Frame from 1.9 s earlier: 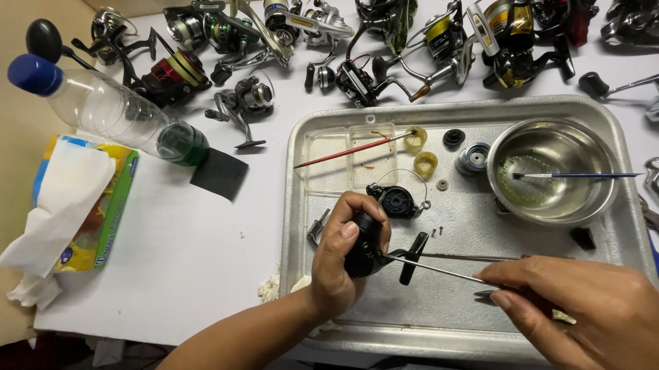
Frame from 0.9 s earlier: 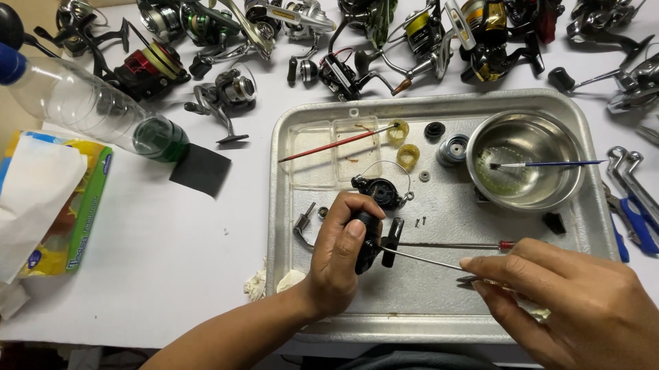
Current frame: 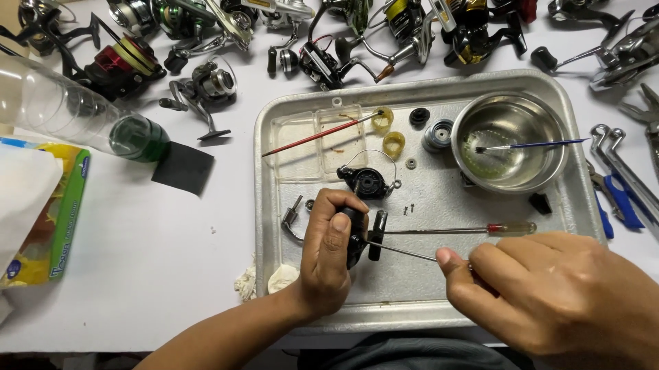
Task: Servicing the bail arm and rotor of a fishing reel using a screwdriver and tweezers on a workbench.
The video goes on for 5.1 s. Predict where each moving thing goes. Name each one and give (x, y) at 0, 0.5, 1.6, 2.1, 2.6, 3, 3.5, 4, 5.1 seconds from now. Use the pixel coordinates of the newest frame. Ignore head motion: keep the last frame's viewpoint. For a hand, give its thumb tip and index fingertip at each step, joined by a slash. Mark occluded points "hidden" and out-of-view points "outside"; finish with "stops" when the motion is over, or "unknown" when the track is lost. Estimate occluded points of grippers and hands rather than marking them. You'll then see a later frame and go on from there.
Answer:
black fishing reel body: (355, 236) (353, 241) (355, 246) (352, 242) (356, 242) (354, 250) (352, 249) (355, 247) (350, 264)
screwdriver with solid red handle: (458, 264) (463, 259) (455, 281) (452, 277) (464, 269) (462, 264) (459, 272) (453, 282) (460, 290)
left hand: (344, 217)/(363, 213) (341, 225)/(363, 216) (341, 220)/(367, 219) (339, 218)/(362, 216) (342, 215)/(365, 213) (337, 224)/(364, 221) (337, 222)/(363, 221) (344, 220)/(367, 220) (335, 241)/(357, 232)
right hand: (447, 262)/(479, 279) (474, 270)/(437, 250) (465, 286)/(432, 261) (464, 273)/(430, 256) (480, 276)/(436, 255) (483, 275)/(438, 253) (485, 273)/(457, 267) (454, 272)/(431, 264) (478, 293)/(423, 278)

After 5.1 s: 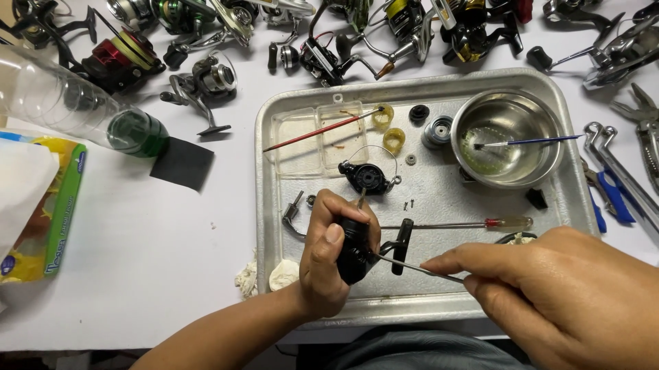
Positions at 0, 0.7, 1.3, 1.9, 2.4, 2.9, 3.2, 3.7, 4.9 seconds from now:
black fishing reel body: (354, 253) (350, 251) (357, 246) (350, 232) (350, 234) (353, 234) (357, 229) (379, 208) (394, 210)
screwdriver with solid red handle: (460, 281) (449, 281) (460, 267) (457, 225) (457, 225) (459, 222) (465, 223) (503, 203) (519, 214)
left hand: (340, 230)/(360, 222) (338, 230)/(358, 225) (344, 221)/(364, 217) (337, 211)/(352, 203) (337, 214)/(352, 206) (341, 216)/(355, 204) (346, 220)/(357, 201) (368, 212)/(377, 181) (398, 228)/(380, 182)
right hand: (478, 283)/(424, 269) (481, 306)/(423, 262) (460, 250)/(496, 269) (444, 221)/(497, 232) (445, 223)/(474, 210) (493, 220)/(476, 209) (485, 215)/(477, 211) (497, 210)/(506, 181) (502, 238)/(524, 202)

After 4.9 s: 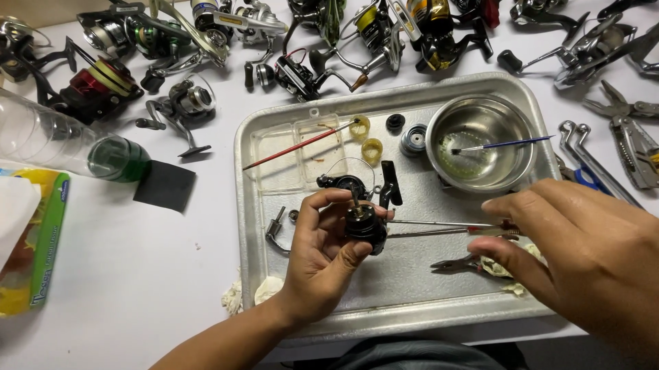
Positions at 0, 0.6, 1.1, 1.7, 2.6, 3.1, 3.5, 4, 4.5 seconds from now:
black fishing reel body: (366, 226) (368, 229) (372, 234) (374, 237) (359, 220) (363, 222) (380, 241) (378, 240) (365, 225)
screwdriver with solid red handle: (484, 225) (480, 225) (476, 229) (470, 229) (451, 257) (399, 282) (426, 284) stops
left hand: (369, 245)/(351, 199) (369, 251)/(357, 214) (376, 256)/(358, 221) (381, 259)/(361, 225) (361, 237)/(344, 205) (369, 242)/(354, 204) (387, 268)/(373, 224) (386, 265)/(372, 223) (375, 249)/(357, 210)
right hand: (472, 248)/(492, 211) (480, 221)/(489, 220) (472, 230)/(482, 223) (460, 227)/(476, 228) (446, 259)/(455, 253) (394, 281)/(403, 276) (403, 224)/(401, 243) (393, 225)/(393, 231) (392, 222)/(393, 220)

